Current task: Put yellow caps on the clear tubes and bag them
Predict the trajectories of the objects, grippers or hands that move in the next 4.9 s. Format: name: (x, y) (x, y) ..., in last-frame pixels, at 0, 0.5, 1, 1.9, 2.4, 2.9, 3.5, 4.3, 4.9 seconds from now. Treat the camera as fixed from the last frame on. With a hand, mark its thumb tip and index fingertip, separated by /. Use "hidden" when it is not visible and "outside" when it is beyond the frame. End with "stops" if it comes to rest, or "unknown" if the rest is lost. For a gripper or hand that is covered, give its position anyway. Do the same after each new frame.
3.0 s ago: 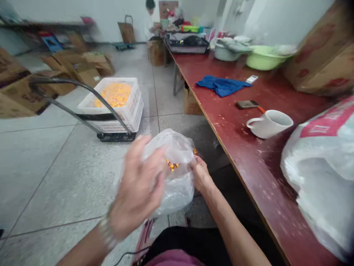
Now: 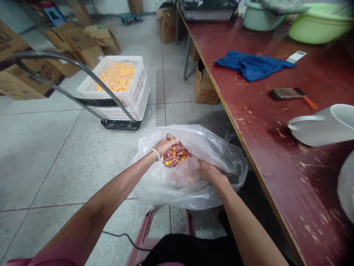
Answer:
translucent plastic bag of capped tubes: (185, 167) (216, 171) stops
left hand: (185, 139)/(181, 139) (194, 166)/(192, 157) outside outside outside outside unknown
right hand: (199, 165)/(201, 159) (211, 208)/(205, 191) unknown

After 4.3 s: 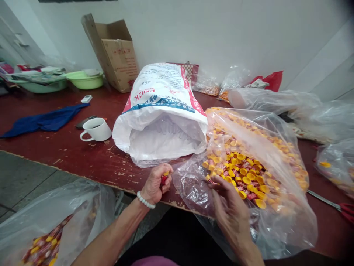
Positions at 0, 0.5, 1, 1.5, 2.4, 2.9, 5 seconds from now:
yellow cap with red insert: (165, 176) (164, 132) (158, 127) (167, 129) (176, 161) (183, 172) hidden
yellow cap with red insert: hidden hidden hidden (247, 193) (206, 172) (200, 171) hidden
clear plastic tube: (163, 182) (163, 136) (159, 134) (165, 145) (180, 173) (183, 187) hidden
clear plastic tube: hidden hidden hidden hidden (188, 178) (195, 181) hidden
left hand: (174, 164)/(176, 170) (172, 124)/(173, 127) (167, 123)/(169, 127) (168, 130)/(173, 129) (195, 164)/(193, 161) (204, 177)/(206, 178) (95, 217)/(96, 219)
right hand: (221, 190)/(220, 178) (234, 190)/(233, 182) (238, 195)/(236, 187) (248, 193)/(248, 188) (211, 173)/(213, 167) (194, 192)/(206, 165) (202, 192)/(205, 177)

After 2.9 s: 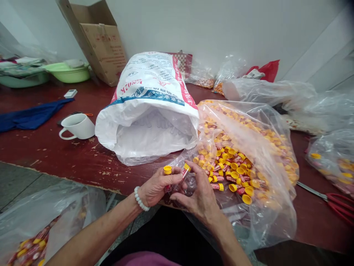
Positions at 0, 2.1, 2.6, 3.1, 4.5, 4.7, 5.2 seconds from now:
left hand: (190, 175)/(192, 176) (79, 219)/(81, 222) (152, 131)/(157, 125) unknown
right hand: (180, 191)/(194, 162) (188, 191)/(193, 174) (214, 185)/(210, 174) (215, 190)/(215, 182) (220, 198)/(220, 189) (216, 195)/(218, 186) (220, 193)/(221, 188)

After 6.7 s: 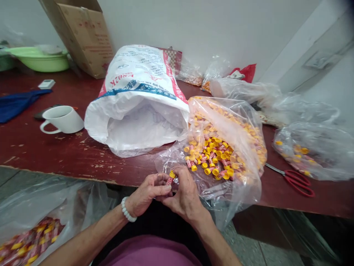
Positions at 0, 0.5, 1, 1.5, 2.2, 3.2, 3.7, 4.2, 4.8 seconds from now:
yellow cap with red insert: (172, 176) (174, 171) hidden hidden (160, 179) hidden hidden hidden hidden
yellow cap with red insert: hidden hidden (192, 169) (175, 180) (168, 177) hidden hidden hidden hidden
clear plastic tube: (168, 185) (172, 179) hidden hidden (158, 187) hidden hidden hidden hidden
clear plastic tube: hidden hidden (184, 181) (176, 183) (166, 185) hidden hidden hidden hidden
left hand: (178, 189)/(179, 185) (184, 180)/(182, 177) (198, 189)/(198, 180) (193, 195)/(193, 191) (176, 188)/(177, 177) (100, 170)/(103, 173) unknown
right hand: (167, 194)/(176, 176) (217, 172)/(212, 170) (199, 172)/(200, 169) (174, 197)/(178, 179) (170, 195)/(180, 163) (213, 171)/(216, 162) unknown

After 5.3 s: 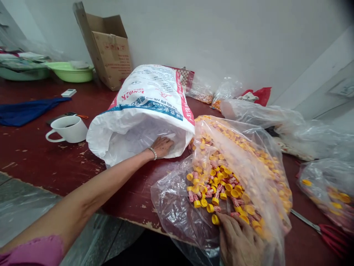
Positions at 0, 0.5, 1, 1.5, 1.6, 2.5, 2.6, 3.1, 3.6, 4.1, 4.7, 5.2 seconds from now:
yellow cap with red insert: hidden hidden (191, 207) (178, 219) (172, 217) (163, 146) (164, 139) (165, 147) (166, 204) (159, 225) (140, 235) (86, 249)
yellow cap with red insert: hidden hidden hidden hidden hidden hidden hidden (222, 201) (199, 198) (178, 219) (164, 227) (105, 235)
clear plastic tube: hidden (166, 143) (167, 211) (166, 237) (162, 234) (158, 153) hidden hidden hidden hidden (134, 262) outside
clear plastic tube: hidden hidden hidden hidden hidden hidden hidden hidden hidden (172, 236) (155, 247) (97, 263)
left hand: (174, 147)/(178, 146) (175, 147)/(177, 141) (179, 200)/(177, 188) (182, 223)/(184, 238) (181, 217)/(181, 233) (170, 144)/(171, 143) (175, 145)/(175, 141) (171, 152)/(175, 148) (183, 222)/(188, 209) (179, 256)/(175, 250) (169, 258)/(174, 253) outside/(131, 234)
right hand: (229, 225)/(224, 211) (221, 221)/(214, 212) (197, 211)/(201, 205) (174, 238)/(182, 219) (174, 237)/(177, 220) (234, 215)/(232, 205) (225, 210)/(221, 199) (224, 203)/(227, 194) (203, 206)/(206, 198) (168, 244)/(182, 222) (154, 259)/(169, 214) outside/(135, 205)

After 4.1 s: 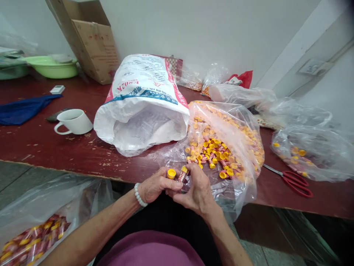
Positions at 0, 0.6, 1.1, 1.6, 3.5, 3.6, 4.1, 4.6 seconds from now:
yellow cap with red insert: (171, 174) (159, 180) (124, 191) (138, 192) hidden hidden hidden hidden
yellow cap with red insert: (184, 170) (175, 175) (135, 182) (149, 188) (143, 182) (138, 186) (146, 204) (157, 211)
clear plastic tube: hidden (158, 194) (123, 207) hidden hidden hidden hidden hidden
clear plastic tube: (181, 180) (171, 186) (134, 197) hidden (134, 195) (129, 199) (141, 215) (150, 218)
left hand: (188, 186)/(184, 186) (181, 187)/(184, 187) (146, 196)/(153, 181) (160, 207)/(153, 199) unknown
right hand: (179, 187)/(187, 171) (171, 195)/(177, 167) (137, 213)/(151, 166) (149, 191)/(146, 183) (149, 179)/(151, 180) (144, 185)/(146, 186) (160, 203)/(154, 204) (169, 208)/(167, 214)

